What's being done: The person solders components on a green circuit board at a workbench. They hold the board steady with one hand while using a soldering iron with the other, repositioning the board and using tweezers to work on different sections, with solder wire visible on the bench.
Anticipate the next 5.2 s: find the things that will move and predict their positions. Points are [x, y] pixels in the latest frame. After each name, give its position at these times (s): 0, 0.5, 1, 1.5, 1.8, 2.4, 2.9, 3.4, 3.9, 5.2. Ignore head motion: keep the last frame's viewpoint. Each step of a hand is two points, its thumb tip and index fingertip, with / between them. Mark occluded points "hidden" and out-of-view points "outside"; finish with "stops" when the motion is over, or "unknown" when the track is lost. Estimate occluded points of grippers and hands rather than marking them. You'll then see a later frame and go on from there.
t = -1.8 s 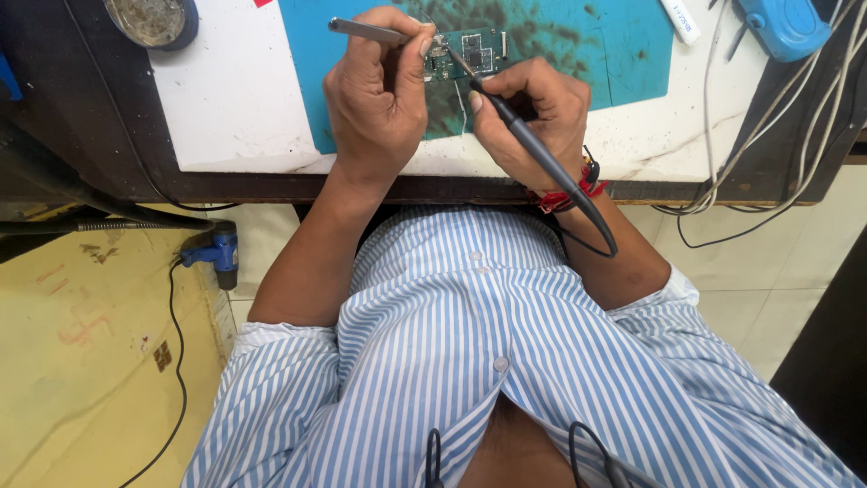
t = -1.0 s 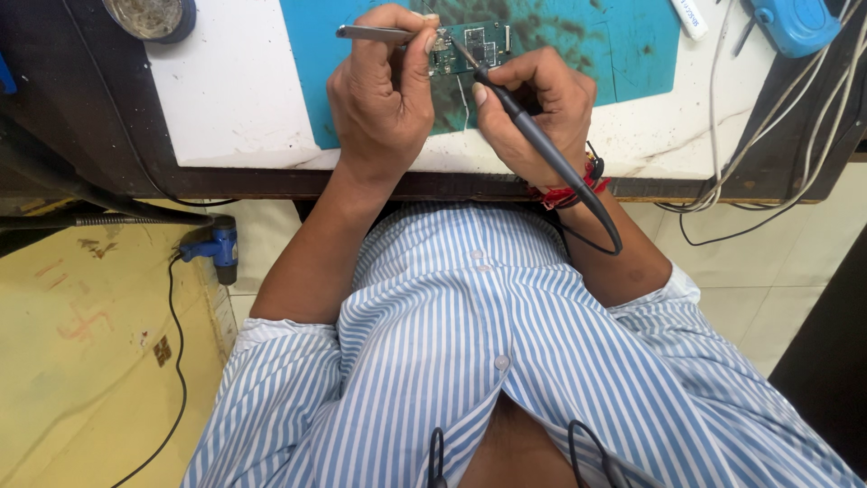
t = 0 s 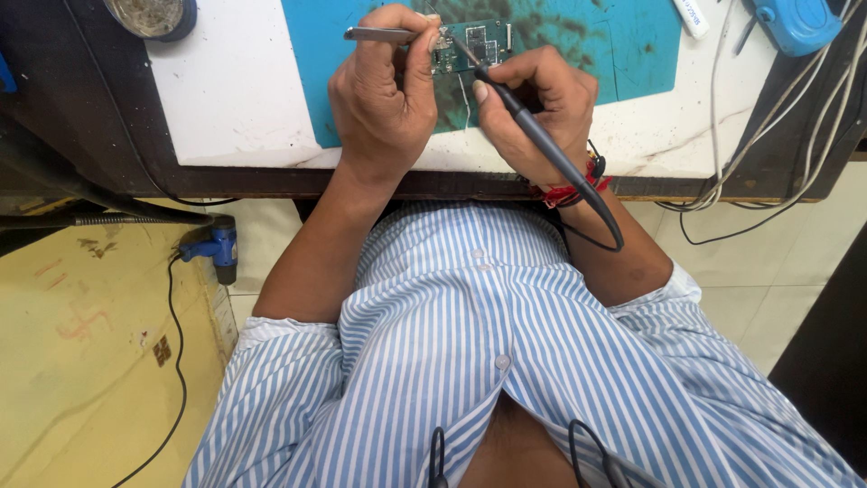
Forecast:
green circuit board: [470, 46] [470, 46] [470, 46] [471, 47] [469, 46] [470, 46] [469, 47] [464, 34] [428, 24] [444, 25]
black soldering iron: [531, 127] [532, 128] [534, 129] [534, 131] [532, 128] [534, 129] [532, 128] [506, 107] [507, 95] [547, 121]
metal tweezers: [389, 35] [387, 35] [388, 33] [390, 35] [390, 34] [389, 37] [389, 36] [313, 22] [297, 27] [370, 21]
left hand: [431, 31]/[420, 26] [428, 32]/[421, 27] [429, 32]/[421, 26] [431, 33]/[420, 27] [431, 31]/[421, 27] [430, 32]/[420, 28] [429, 30]/[419, 29] [361, 22]/[345, 2] [352, 23]/[333, 1] [419, 26]/[412, 19]
right hand: [483, 82]/[500, 76] [484, 82]/[500, 78] [485, 84]/[502, 79] [485, 86]/[503, 80] [484, 83]/[502, 77] [485, 83]/[502, 78] [485, 80]/[500, 74] [478, 80]/[502, 21] [466, 80]/[500, 14] [489, 74]/[501, 71]

